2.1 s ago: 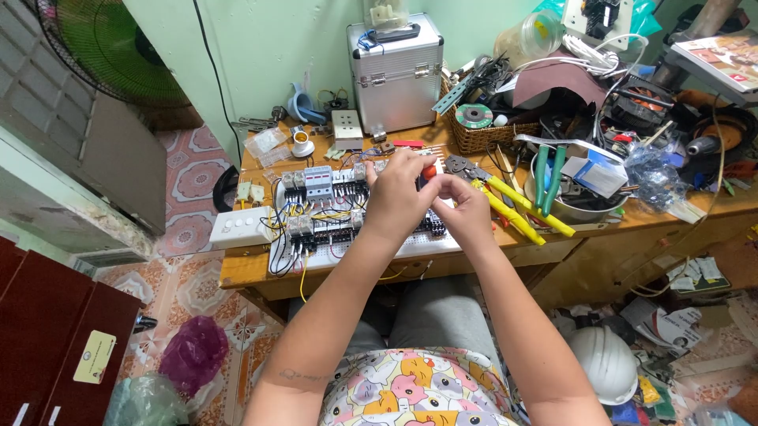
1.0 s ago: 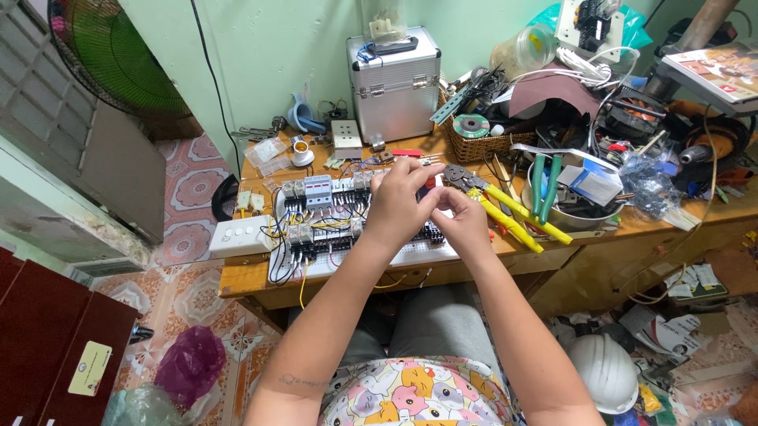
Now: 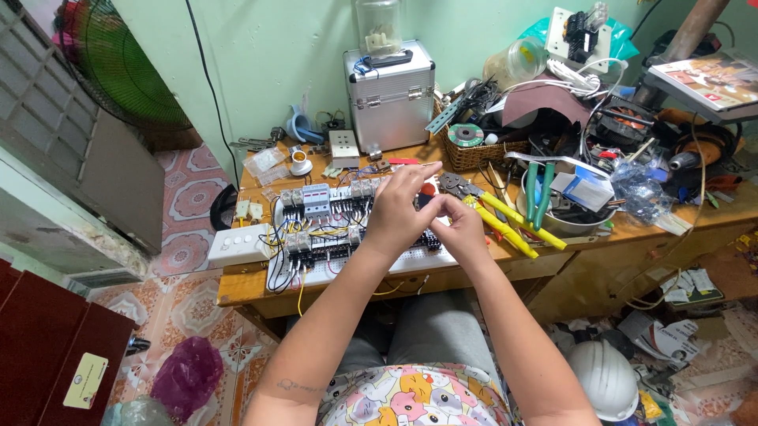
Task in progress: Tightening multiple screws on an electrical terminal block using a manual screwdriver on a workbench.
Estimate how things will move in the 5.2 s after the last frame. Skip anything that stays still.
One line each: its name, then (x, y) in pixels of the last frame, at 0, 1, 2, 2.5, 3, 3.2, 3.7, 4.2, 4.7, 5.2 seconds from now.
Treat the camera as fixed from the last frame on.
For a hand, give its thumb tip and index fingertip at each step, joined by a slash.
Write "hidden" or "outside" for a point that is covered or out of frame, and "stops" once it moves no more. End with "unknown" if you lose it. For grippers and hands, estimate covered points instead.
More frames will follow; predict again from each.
left hand: (441, 198)/(441, 168) (440, 202)/(435, 197) (441, 205)/(441, 176) (437, 201)/(436, 196) (441, 198)/(440, 177) (434, 197)/(439, 171) (437, 195)/(442, 177) (438, 197)/(433, 162) (431, 195)/(435, 186) (432, 193)/(435, 172)

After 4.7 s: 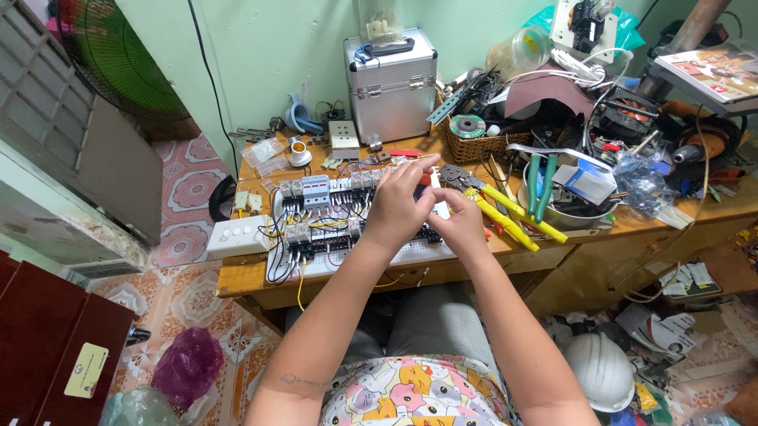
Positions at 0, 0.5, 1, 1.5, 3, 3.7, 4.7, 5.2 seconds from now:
left hand: (432, 188)/(437, 179) (434, 186)/(437, 164) (440, 188)/(432, 155) (436, 187)/(432, 161) (438, 192)/(433, 177) (436, 193)/(433, 179) (440, 194)/(441, 187) (435, 198)/(444, 176)
right hand: (418, 209)/(422, 199) (419, 208)/(423, 197) (416, 210)/(424, 202) (417, 208)/(424, 201) (423, 217)/(418, 208) (422, 217)/(417, 208) (421, 218)/(419, 214) (419, 218)/(420, 215)

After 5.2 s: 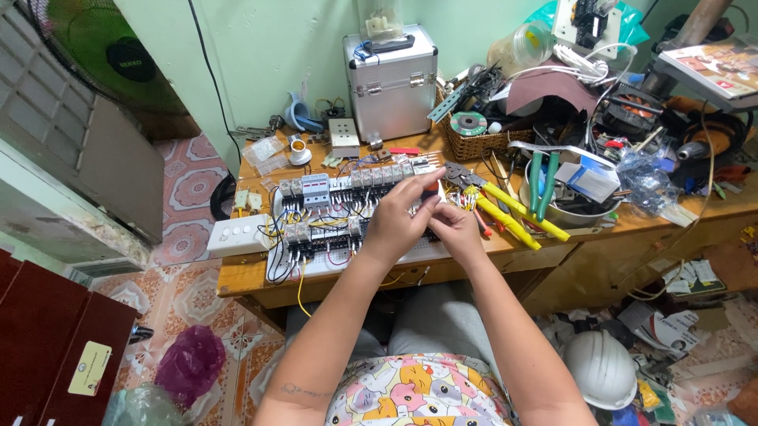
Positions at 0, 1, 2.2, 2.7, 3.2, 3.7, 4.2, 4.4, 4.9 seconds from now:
screwdriver with blue and orange handle: (426, 196) (423, 197) (425, 194) (424, 194) (424, 194) (420, 191) (423, 179) stops
left hand: (436, 197)/(445, 174) (434, 198)/(438, 172) (434, 198)/(438, 171) (434, 198)/(437, 172) (434, 198)/(436, 172) (429, 194)/(431, 168) (431, 177)/(436, 161) (440, 179)/(437, 162) (438, 172)/(435, 157)
right hand: (420, 216)/(421, 214) (418, 215)/(418, 215) (418, 215)/(418, 213) (418, 216)/(417, 214) (418, 215)/(417, 213) (416, 219)/(415, 200) (423, 190)/(429, 163) (421, 188)/(429, 159) (417, 197)/(425, 177)

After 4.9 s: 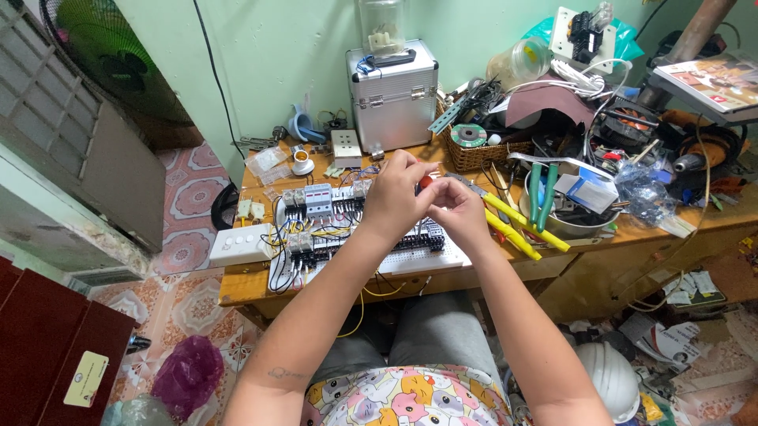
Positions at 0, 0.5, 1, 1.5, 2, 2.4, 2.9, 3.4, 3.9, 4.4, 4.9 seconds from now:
left hand: (439, 183)/(435, 168) (438, 187)/(437, 165) (431, 191)/(439, 164) (422, 188)/(425, 152) (440, 190)/(433, 159) (429, 193)/(435, 164) (429, 194)/(430, 166) (438, 197)/(436, 171) (441, 198)/(438, 177) (439, 196)/(435, 176) (435, 192)/(438, 182)
right hand: (418, 207)/(426, 187) (417, 205)/(423, 183) (414, 207)/(413, 192) (417, 209)/(409, 202) (414, 217)/(417, 205) (414, 218)/(414, 208) (418, 214)/(415, 208) (419, 215)/(415, 209) (414, 219)/(416, 205) stops

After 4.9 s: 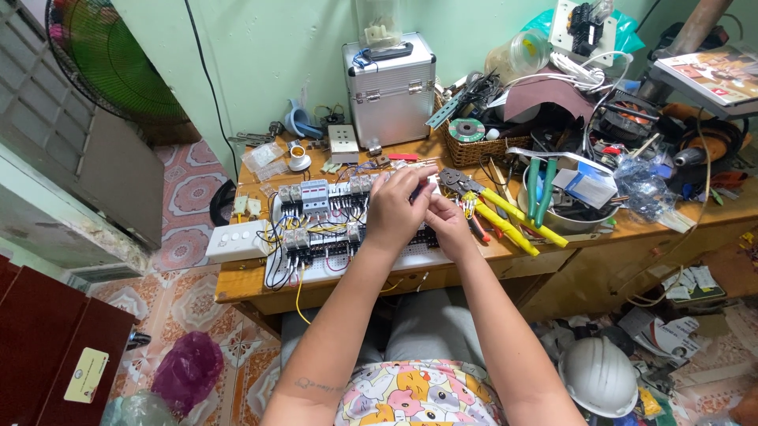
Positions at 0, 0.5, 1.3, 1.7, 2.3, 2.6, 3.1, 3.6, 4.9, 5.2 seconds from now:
screwdriver with blue and orange handle: (418, 191) (423, 189) (402, 192) (407, 195) (413, 199) (407, 197) (413, 200) (408, 202) (408, 204) (417, 201)
left hand: (433, 186)/(436, 176) (433, 187)/(440, 161) (416, 192)/(411, 168) (419, 193)/(415, 168) (424, 201)/(427, 174) (420, 196)/(417, 172) (427, 199)/(420, 171) (425, 200)/(416, 174) (426, 198)/(422, 178) (419, 196)/(426, 176)
right hand: (419, 208)/(416, 198) (415, 211)/(416, 202) (405, 225)/(404, 221) (406, 226)/(404, 219) (403, 223)/(404, 219) (403, 225)/(407, 222) (402, 226)/(410, 219) (403, 227)/(410, 223) (403, 226)/(404, 219) (413, 215)/(403, 191)

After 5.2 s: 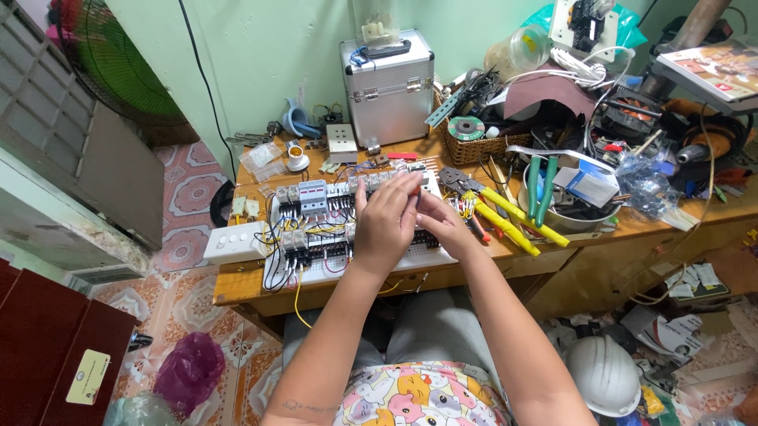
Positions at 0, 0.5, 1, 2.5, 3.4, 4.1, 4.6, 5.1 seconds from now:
screwdriver with blue and orange handle: (415, 201) (421, 198) (417, 191) (419, 189) (429, 201) (431, 200) (423, 201) (420, 195)
left hand: (416, 197)/(423, 176) (417, 223)/(396, 187) (418, 216)/(416, 205) (383, 239)/(382, 223) (386, 250)/(380, 239) stops
right hand: (411, 215)/(400, 191) (398, 210)/(415, 192) (414, 193)/(400, 164) (395, 187)/(402, 183) (418, 211)/(418, 188) (418, 210)/(419, 187) (411, 214)/(414, 185) (412, 208)/(432, 159)

